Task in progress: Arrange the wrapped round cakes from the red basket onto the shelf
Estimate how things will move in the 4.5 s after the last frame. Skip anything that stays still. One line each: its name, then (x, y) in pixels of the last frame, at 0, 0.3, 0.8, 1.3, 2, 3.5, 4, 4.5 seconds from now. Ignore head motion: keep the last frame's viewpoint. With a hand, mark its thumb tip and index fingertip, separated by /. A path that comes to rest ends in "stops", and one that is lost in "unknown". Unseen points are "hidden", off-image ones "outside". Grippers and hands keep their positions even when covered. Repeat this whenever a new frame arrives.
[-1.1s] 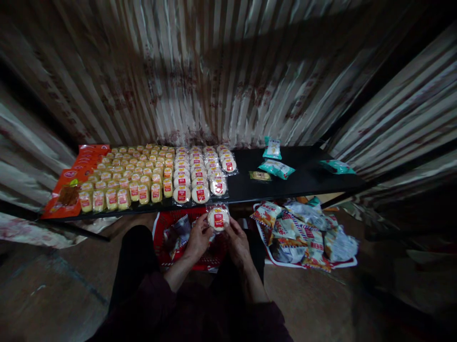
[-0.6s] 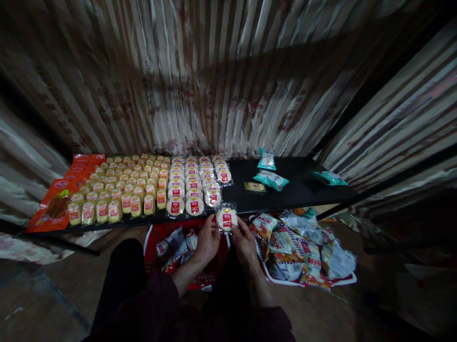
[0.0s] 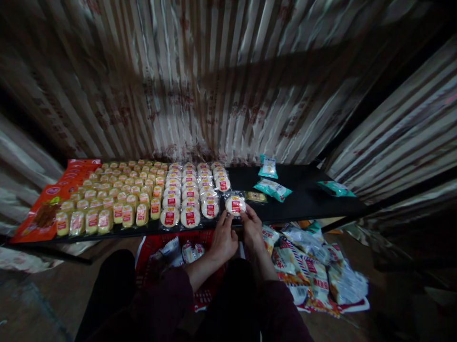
wrapped round white cake with red label: (236, 205) (232, 197) (228, 193) (227, 193) stops
left hand: (232, 233)/(233, 215) (233, 226)/(236, 209) (237, 216)/(236, 199) (237, 217)/(234, 200) (236, 217)/(232, 200) (237, 207)/(238, 197) (235, 203)/(236, 196) (247, 218)/(245, 206)
right hand: (241, 210)/(242, 203) (237, 202)/(238, 196) (235, 197)/(233, 192) (234, 196)/(232, 191) (235, 190)/(234, 186) (230, 165)/(225, 167) unknown

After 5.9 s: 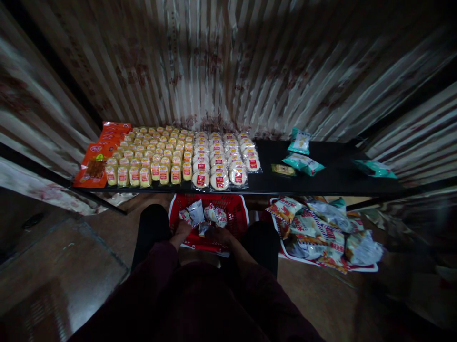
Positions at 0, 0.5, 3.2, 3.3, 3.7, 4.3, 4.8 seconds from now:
right hand: (209, 224)/(209, 222) (209, 225)/(212, 230) (213, 221)/(212, 225) (218, 216)/(217, 222) (245, 178)/(247, 171) (238, 174)/(245, 167) (236, 172)/(239, 165)

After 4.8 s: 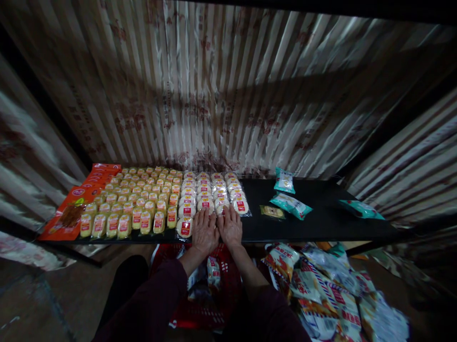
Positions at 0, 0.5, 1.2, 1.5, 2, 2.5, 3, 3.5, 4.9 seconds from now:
left hand: (216, 230)/(215, 215) (216, 227)/(215, 214) (213, 219)/(211, 206) (214, 212)/(211, 200) (213, 211)/(210, 202) (213, 211)/(211, 201) (213, 213)/(211, 203) (216, 214)/(214, 204) (216, 240)/(218, 224)
right hand: (221, 216)/(225, 208) (224, 216)/(227, 208) (220, 214)/(221, 205) (221, 213)/(223, 204) (219, 211)/(221, 201) (219, 206)/(222, 199) (219, 209)/(221, 202) (225, 218)/(226, 208) (225, 228)/(228, 217)

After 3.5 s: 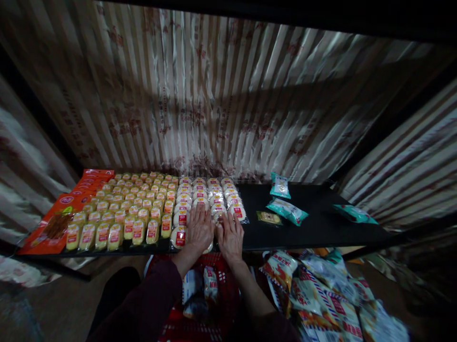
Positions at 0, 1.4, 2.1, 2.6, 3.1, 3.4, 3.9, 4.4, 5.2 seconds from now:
left hand: (213, 221)/(211, 210) (213, 249)/(215, 232) (211, 253)/(214, 236) (206, 247)/(213, 233) (207, 247)/(214, 233) (209, 249)/(214, 233) (220, 244)/(224, 227) (229, 203)/(229, 194) (233, 191)/(232, 182)
right hand: (222, 225)/(223, 214) (222, 236)/(225, 224) (221, 244)/(228, 230) (223, 237)/(227, 225) (222, 239)/(227, 227) (222, 239)/(227, 226) (232, 233)/(235, 220) (238, 202)/(239, 193) (238, 197)/(242, 192)

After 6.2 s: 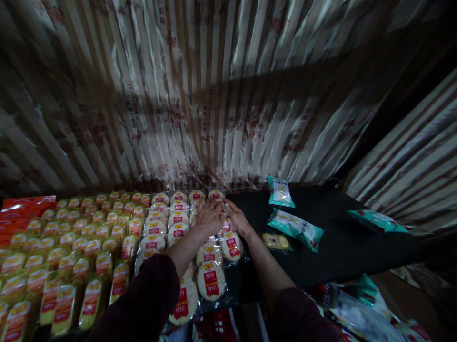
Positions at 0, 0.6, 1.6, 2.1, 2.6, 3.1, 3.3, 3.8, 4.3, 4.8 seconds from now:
left hand: (224, 213)/(222, 203) (218, 219)/(214, 207) (207, 247)/(205, 226) (201, 251)/(198, 232) (184, 284)/(184, 255) (183, 284)/(181, 259) (183, 282)/(181, 259) (183, 311)/(180, 279) (148, 332)/(153, 297) (145, 327)/(153, 292)
right hand: (225, 204)/(222, 200) (222, 195)/(221, 192) (219, 196)/(218, 193) (216, 210)/(214, 202) (188, 240)/(181, 232) (183, 234)/(176, 225) (180, 237)/(174, 229) (182, 249)/(176, 240) (169, 319)/(165, 290) (174, 329)/(169, 296)

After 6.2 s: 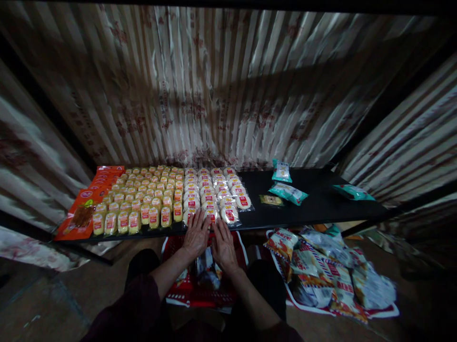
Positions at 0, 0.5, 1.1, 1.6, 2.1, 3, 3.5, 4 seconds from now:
left hand: (207, 231)/(210, 217) (214, 229)/(214, 214) (217, 231)/(219, 213) (218, 230)/(220, 212) (213, 224)/(215, 209) (200, 188)/(199, 180) (201, 180)/(199, 175) (202, 181)/(198, 173)
right hand: (216, 240)/(213, 224) (228, 224)/(227, 211) (225, 221)/(227, 210) (228, 223)/(231, 209) (220, 222)/(220, 209) (192, 231)/(187, 218) (184, 225)/(184, 212) (187, 226)/(185, 213)

